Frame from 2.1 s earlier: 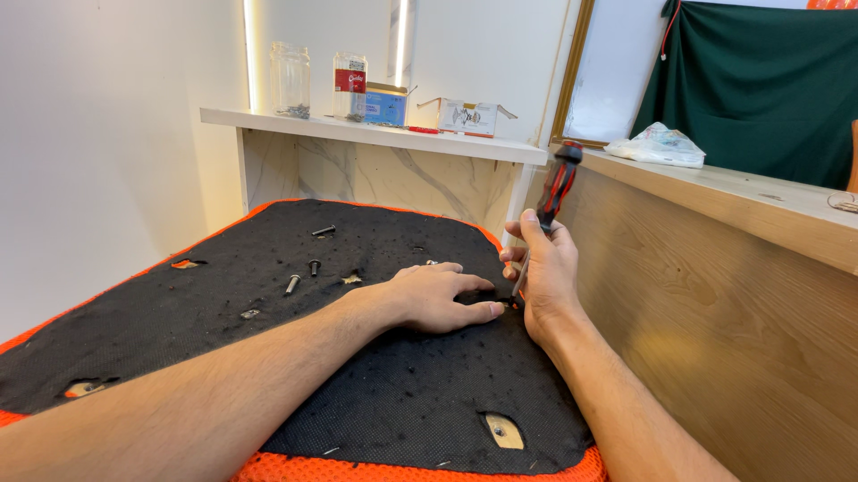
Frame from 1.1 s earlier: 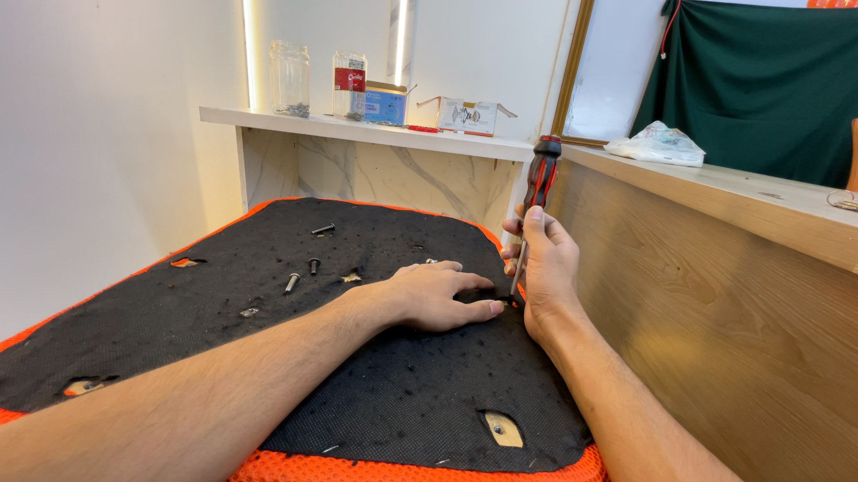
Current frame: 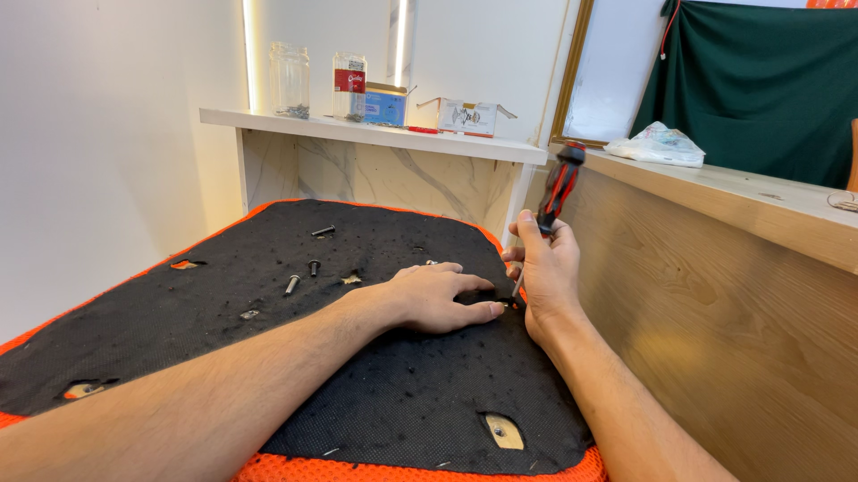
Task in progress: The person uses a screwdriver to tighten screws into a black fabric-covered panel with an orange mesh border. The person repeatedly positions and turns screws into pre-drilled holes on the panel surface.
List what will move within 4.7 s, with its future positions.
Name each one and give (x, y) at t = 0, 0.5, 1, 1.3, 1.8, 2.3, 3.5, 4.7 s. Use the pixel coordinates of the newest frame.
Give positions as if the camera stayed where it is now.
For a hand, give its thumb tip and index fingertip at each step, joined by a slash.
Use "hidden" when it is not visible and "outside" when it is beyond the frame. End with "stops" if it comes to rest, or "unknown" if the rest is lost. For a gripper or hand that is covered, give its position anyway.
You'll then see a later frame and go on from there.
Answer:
red and black screwdriver: (548, 213) (541, 210) (553, 215) (536, 207) (526, 207) (532, 207) (567, 225) (541, 209)
right hand: (526, 213)/(526, 219) (530, 213)/(525, 217) (533, 214)/(528, 219) (542, 213)/(519, 210) (530, 213)/(511, 217) (529, 210)/(518, 213) (554, 212)/(540, 214) (539, 211)/(524, 212)

